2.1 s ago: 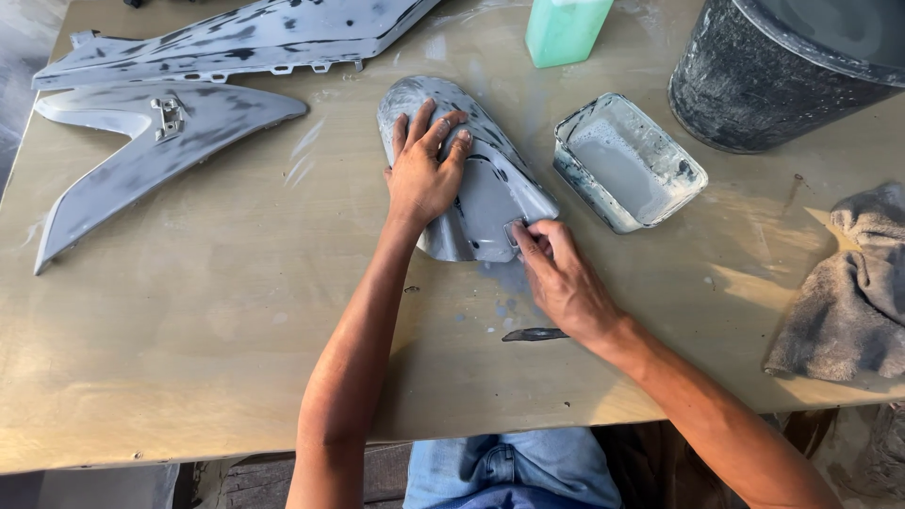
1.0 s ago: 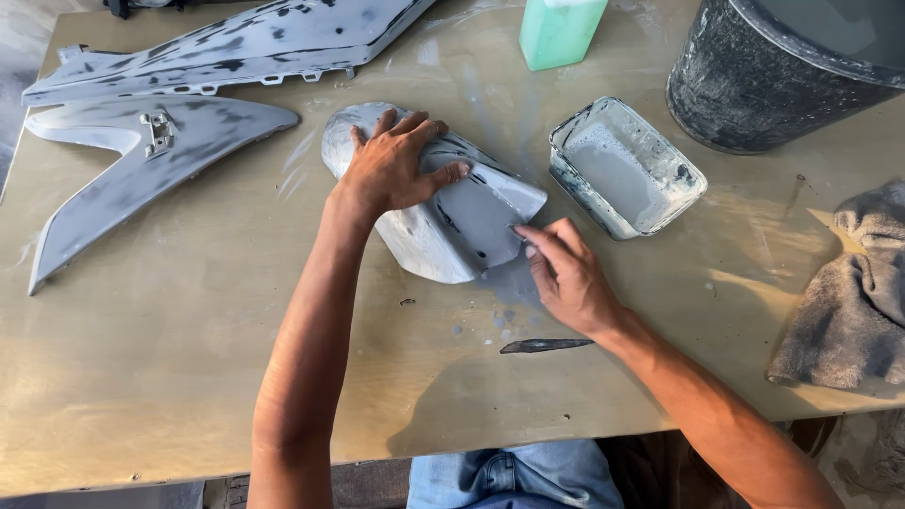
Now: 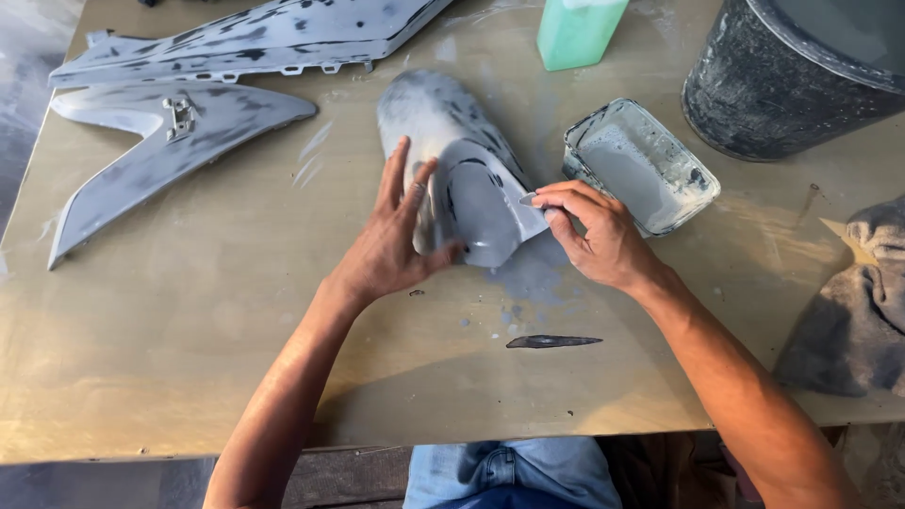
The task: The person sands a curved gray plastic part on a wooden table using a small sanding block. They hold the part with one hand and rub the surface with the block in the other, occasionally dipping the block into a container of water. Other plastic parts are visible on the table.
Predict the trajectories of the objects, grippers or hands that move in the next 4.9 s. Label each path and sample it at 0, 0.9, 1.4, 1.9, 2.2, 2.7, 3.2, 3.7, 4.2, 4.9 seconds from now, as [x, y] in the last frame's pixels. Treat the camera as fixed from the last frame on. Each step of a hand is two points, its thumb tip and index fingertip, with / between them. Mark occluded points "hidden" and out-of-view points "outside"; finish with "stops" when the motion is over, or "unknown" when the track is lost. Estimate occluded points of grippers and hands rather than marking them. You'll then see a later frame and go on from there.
curved gray plastic cover: [455, 170] [452, 138] [506, 134] [493, 133] [475, 138] [490, 152] [498, 150] [496, 139] [490, 150] [468, 165]
small gray sanding block: [532, 199] [508, 221] [505, 222] [504, 221] [506, 209] [511, 222] [512, 235] [524, 223] [534, 217] [519, 225]
left hand: [462, 245]/[432, 157] [441, 180]/[386, 141] [464, 178]/[489, 197] [461, 183]/[502, 200] [446, 193]/[492, 188] [462, 202]/[498, 214] [454, 202]/[441, 228] [457, 210]/[463, 150] [450, 235]/[469, 181] [505, 153]/[485, 113]
right hand: [552, 210]/[535, 205] [525, 226]/[508, 221] [530, 229]/[509, 227] [534, 224]/[507, 220] [508, 248]/[498, 211] [508, 247]/[502, 234] [524, 248]/[510, 247] [533, 241]/[523, 233] [539, 231]/[528, 224] [530, 254]/[513, 229]

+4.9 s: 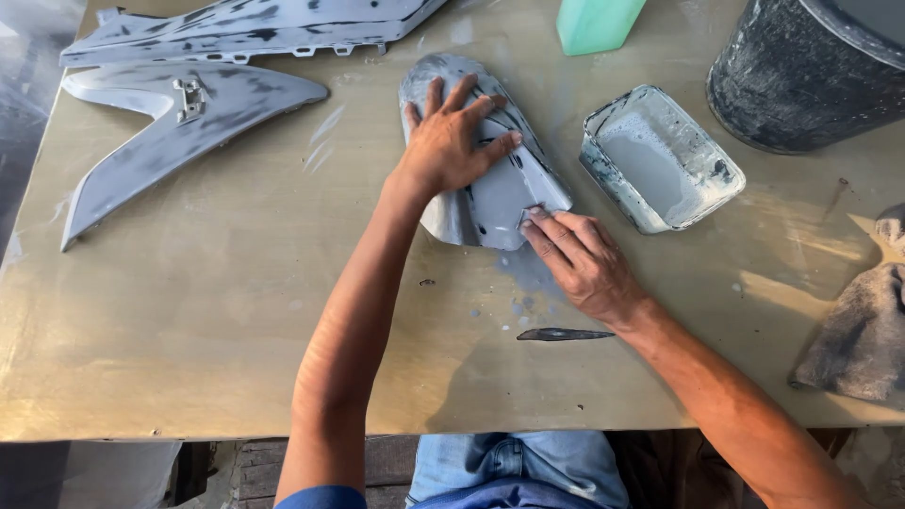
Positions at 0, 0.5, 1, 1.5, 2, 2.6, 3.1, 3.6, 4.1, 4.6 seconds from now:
small gray sanding block: [532, 219] [520, 216] [507, 250] [525, 217] [521, 205] [522, 206] [519, 204] [521, 222] [514, 191] [517, 207]
left hand: [519, 144]/[499, 102] [515, 144]/[495, 101] [514, 139]/[494, 104] [502, 124]/[487, 98] stops
right hand: [542, 249]/[526, 223] [517, 273]/[521, 214] [495, 320]/[511, 248] [501, 284]/[525, 213] [500, 274]/[520, 203] [504, 272]/[519, 206] [502, 271]/[511, 206] [505, 284]/[515, 222] [501, 260]/[510, 201] [502, 271]/[513, 210]

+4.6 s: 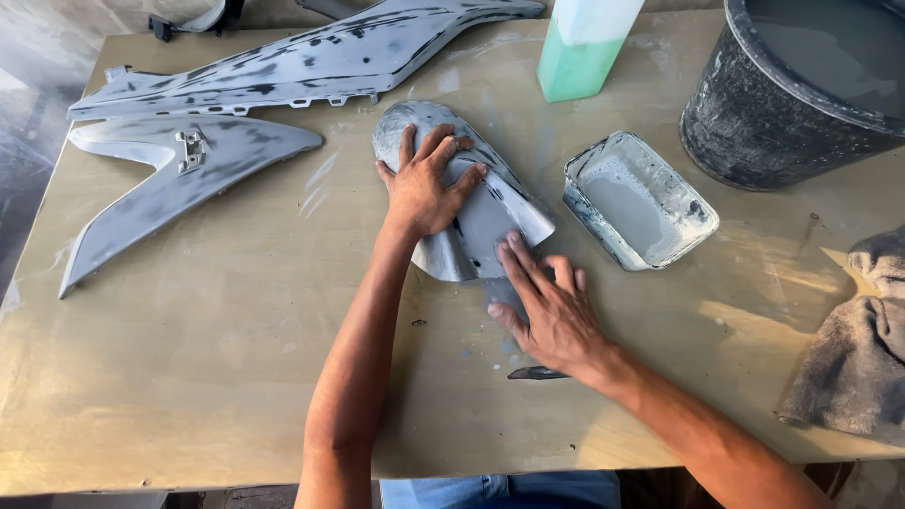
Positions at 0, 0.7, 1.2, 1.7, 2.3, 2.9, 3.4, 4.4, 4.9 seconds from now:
small gray sanding block: [506, 245] [508, 243] [507, 271] [508, 249] [516, 255] [499, 240] [494, 227] [507, 253] [505, 245]
right hand: [493, 307]/[502, 248] [476, 320]/[507, 252] [476, 336]/[507, 264] [467, 321]/[499, 249] [475, 333]/[506, 262] [466, 316]/[488, 247] [467, 298]/[484, 232] [486, 321]/[497, 255] [480, 315]/[493, 247]

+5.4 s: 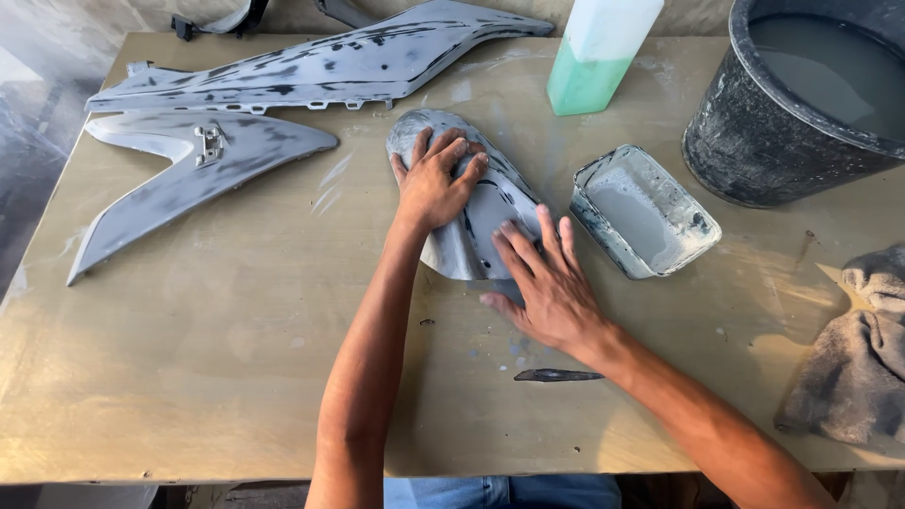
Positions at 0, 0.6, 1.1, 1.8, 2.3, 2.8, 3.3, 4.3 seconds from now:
small gray sanding block: [506, 230] [506, 236] [518, 252] [502, 227] [502, 232] [506, 240] [501, 256] [516, 236]
right hand: [481, 301]/[496, 237] [482, 307]/[495, 242] [490, 320]/[504, 253] [474, 295]/[493, 232] [475, 315]/[491, 244] [481, 320]/[496, 249] [482, 340]/[493, 265] [478, 317]/[508, 248]

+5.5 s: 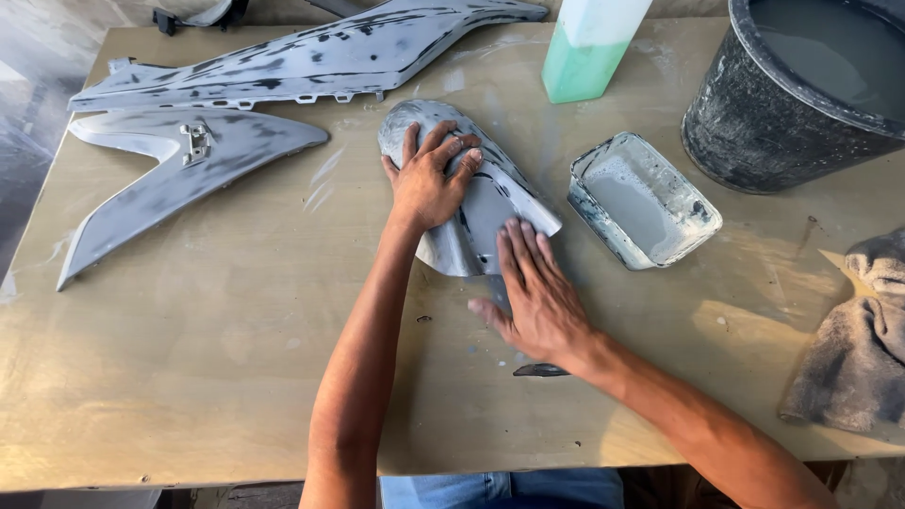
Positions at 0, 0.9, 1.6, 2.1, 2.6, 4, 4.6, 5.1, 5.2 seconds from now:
small gray sanding block: [509, 229] [508, 233] [515, 251] [516, 258] [516, 254] [502, 251] [495, 239] stops
left hand: [476, 154]/[479, 145] [474, 153]/[478, 145] [471, 159]/[477, 142] [473, 159]/[478, 143] [475, 158]/[479, 143] [465, 155]/[475, 140] [463, 157]/[474, 142] [456, 153]/[473, 141] [453, 153]/[471, 142]
right hand: [468, 307]/[500, 238] [471, 304]/[497, 238] [476, 326]/[502, 256] [479, 331]/[504, 262] [479, 326]/[502, 257] [484, 328]/[489, 254] [481, 317]/[484, 242] [480, 314]/[482, 241] [464, 282]/[470, 216]

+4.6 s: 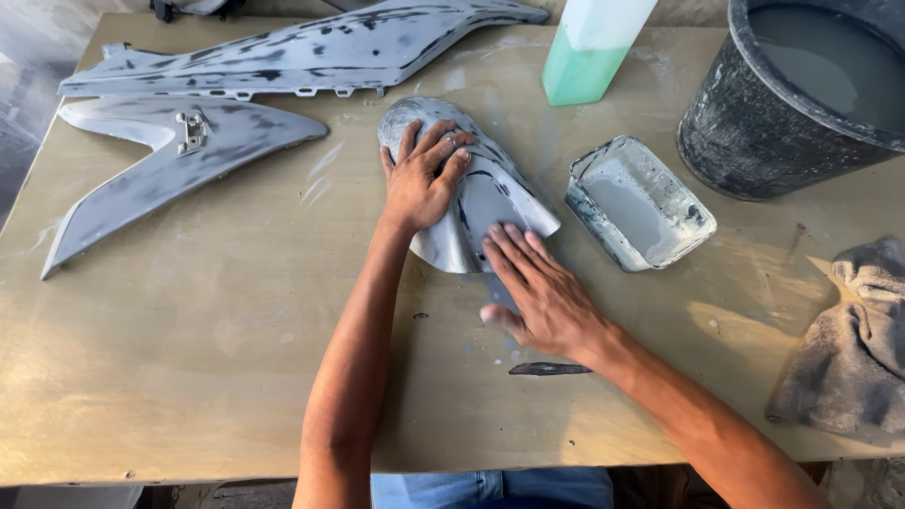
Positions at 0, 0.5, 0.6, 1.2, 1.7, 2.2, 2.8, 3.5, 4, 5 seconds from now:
small gray sanding block: [493, 235] [494, 233] [495, 230] [503, 208] [509, 192] [541, 217] [542, 235] [535, 226] [533, 240] [538, 239]
right hand: [477, 313]/[482, 238] [476, 309]/[480, 236] [462, 277]/[469, 211] [460, 260]/[473, 196] [480, 271]/[500, 202] [527, 214]/[529, 203] [541, 222]/[556, 205] [532, 217]/[554, 210] [528, 228]/[543, 202] [529, 221]/[545, 202]

